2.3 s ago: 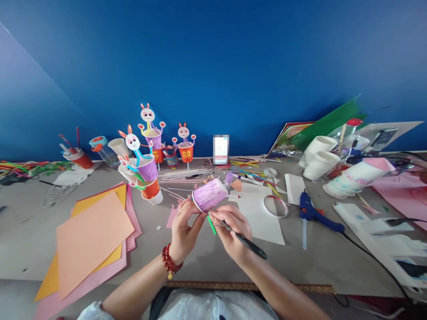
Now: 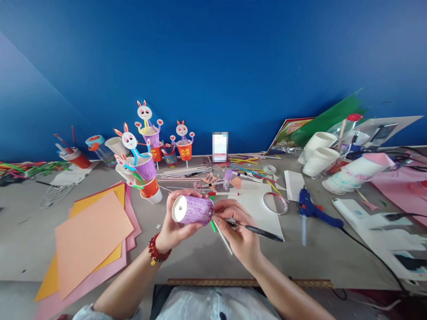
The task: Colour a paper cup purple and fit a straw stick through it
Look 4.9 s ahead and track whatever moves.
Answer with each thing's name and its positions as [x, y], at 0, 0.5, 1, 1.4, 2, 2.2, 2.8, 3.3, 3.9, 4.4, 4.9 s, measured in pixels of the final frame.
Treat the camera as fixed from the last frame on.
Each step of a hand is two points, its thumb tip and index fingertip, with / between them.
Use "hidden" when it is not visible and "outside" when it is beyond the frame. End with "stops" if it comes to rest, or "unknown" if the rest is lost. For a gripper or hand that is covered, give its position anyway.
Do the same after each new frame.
black-handled scissors: [246, 228] [246, 224] [246, 239] [247, 235] [247, 229] [247, 229] [247, 228] [243, 241] [249, 235] [258, 220] [244, 213]
right hand: [217, 216]/[217, 223] [217, 216]/[216, 222] [219, 222]/[214, 227] [218, 223]/[216, 227] [215, 222]/[215, 223] [219, 221]/[219, 227] [219, 217]/[217, 225] [220, 220]/[214, 228] [220, 227]/[217, 231] [228, 220]/[228, 224] [223, 222]/[228, 225]

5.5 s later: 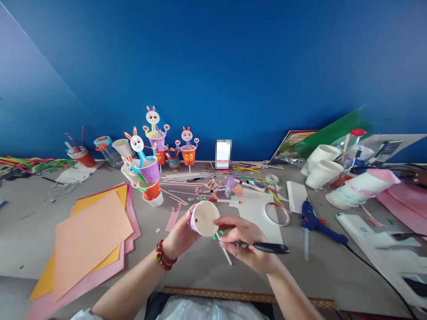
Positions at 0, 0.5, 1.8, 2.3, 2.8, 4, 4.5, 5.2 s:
purple-coloured paper cup: [204, 219] [206, 219] [202, 216] [203, 213] [204, 213] [201, 216] [198, 206] [204, 208]
black-handled scissors: [254, 245] [251, 235] [250, 244] [249, 241] [248, 240] [239, 256] [242, 229] [245, 238]
left hand: [191, 210]/[202, 208] [196, 225]/[201, 202] [204, 222]/[196, 204] [201, 219]/[204, 217] [203, 219]/[206, 222] [202, 221]/[204, 222] [202, 216]/[206, 218] [201, 216]/[201, 218]
right hand: [225, 245]/[224, 247] [223, 236]/[223, 239] [221, 231]/[219, 231] [222, 229]/[218, 229] [221, 226]/[219, 227] [218, 233]/[212, 240] [218, 219]/[219, 225] [218, 224]/[216, 228]

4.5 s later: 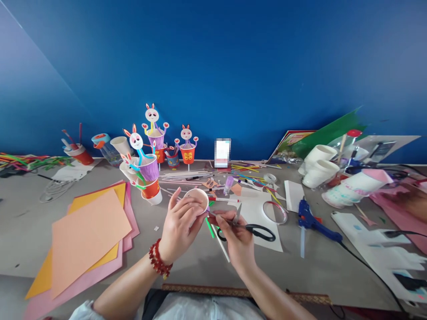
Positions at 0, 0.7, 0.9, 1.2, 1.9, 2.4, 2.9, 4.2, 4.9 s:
purple-coloured paper cup: [197, 204] [204, 206] [203, 206] [202, 206] [198, 202] [199, 221] [204, 203] [196, 204] [195, 209]
black-handled scissors: [242, 227] [244, 236] [244, 235] [241, 248] [237, 223] [233, 244] [239, 226] [232, 234] [233, 232]
left hand: [202, 213]/[206, 216] [201, 213]/[201, 216] [200, 214]/[201, 216] [200, 214]/[202, 217] [199, 212]/[203, 215] [201, 211]/[197, 221] [203, 215]/[207, 211] [196, 219]/[195, 188] unknown
right hand: [218, 217]/[218, 223] [217, 222]/[216, 225] [217, 222]/[215, 224] [217, 228]/[213, 229] [212, 214]/[211, 217] [215, 219]/[209, 223] [215, 213]/[215, 220] [208, 222]/[207, 228] [208, 221]/[210, 229]

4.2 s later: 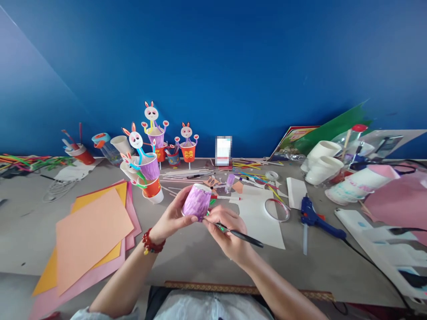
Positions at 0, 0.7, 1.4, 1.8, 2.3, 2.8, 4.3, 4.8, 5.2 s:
purple-coloured paper cup: [197, 203] [196, 207] [194, 213] [194, 218] [195, 223] [197, 224] [198, 231] [197, 230] [199, 235]
black-handled scissors: [233, 232] [235, 230] [242, 230] [243, 233] [236, 255] [240, 249] [234, 256] [243, 250] [238, 260]
right hand: [209, 221]/[208, 227] [209, 220]/[211, 228] [214, 219]/[214, 226] [213, 221]/[214, 229] [216, 230]/[208, 232] [217, 229]/[211, 232] [216, 236]/[218, 245] [217, 239]/[217, 246] [217, 243]/[216, 251]

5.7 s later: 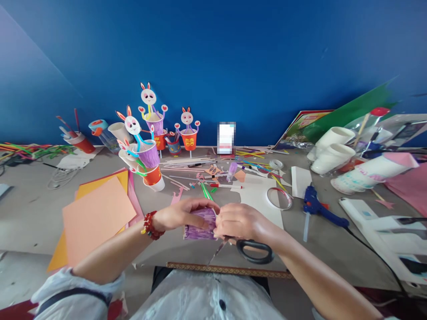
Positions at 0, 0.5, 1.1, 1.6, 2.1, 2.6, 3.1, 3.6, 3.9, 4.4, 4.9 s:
purple-coloured paper cup: [201, 224] [201, 223] [203, 213] [203, 210] [203, 210] [205, 214] [205, 217] [200, 226] [204, 223] [198, 229] [200, 226]
black-handled scissors: [240, 245] [238, 246] [247, 221] [246, 216] [243, 213] [244, 211] [243, 213] [242, 233] [245, 215] [241, 237] [244, 232]
left hand: [212, 228]/[221, 214] [212, 226]/[220, 212] [210, 211]/[214, 195] [206, 207]/[199, 200] [203, 206]/[197, 207] [205, 210]/[201, 217] [204, 209]/[208, 218] [201, 209]/[206, 219] [201, 209]/[204, 219] [204, 210]/[209, 216] [203, 208]/[198, 219]
right hand: [219, 233]/[218, 240] [218, 232]/[218, 239] [222, 214]/[225, 221] [220, 206]/[226, 216] [217, 205]/[224, 215] [217, 205]/[225, 215] [216, 205]/[222, 214] [215, 217]/[217, 226] [217, 211]/[223, 220] [217, 220]/[217, 230] [218, 218]/[219, 228]

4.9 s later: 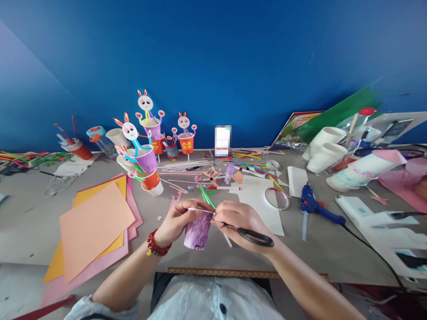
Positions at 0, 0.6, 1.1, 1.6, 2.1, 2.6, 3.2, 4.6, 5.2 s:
purple-coloured paper cup: [198, 228] [195, 232] [200, 231] [200, 233] [200, 226] [199, 226] [203, 225] [191, 196] [193, 202]
black-handled scissors: [242, 233] [238, 244] [244, 237] [245, 247] [251, 214] [240, 221] [254, 221] [269, 209] [269, 209]
green and white straw stick: [210, 202] [210, 202] [210, 202] [210, 202] [210, 202] [210, 202] [210, 202] [210, 202] [225, 196]
left hand: [201, 211]/[197, 222] [205, 215]/[199, 222] [206, 214]/[197, 221] [209, 216]/[199, 219] [202, 211]/[193, 219] [200, 213]/[203, 200] [204, 224]/[201, 186] [195, 202]/[192, 179] [190, 209]/[192, 183]
right hand: [216, 220]/[217, 230] [215, 225]/[217, 236] [218, 224]/[217, 231] [219, 225]/[223, 234] [225, 213]/[230, 221] [214, 217]/[213, 212] [229, 207]/[222, 201] [219, 199]/[220, 197] [221, 189]/[226, 191]

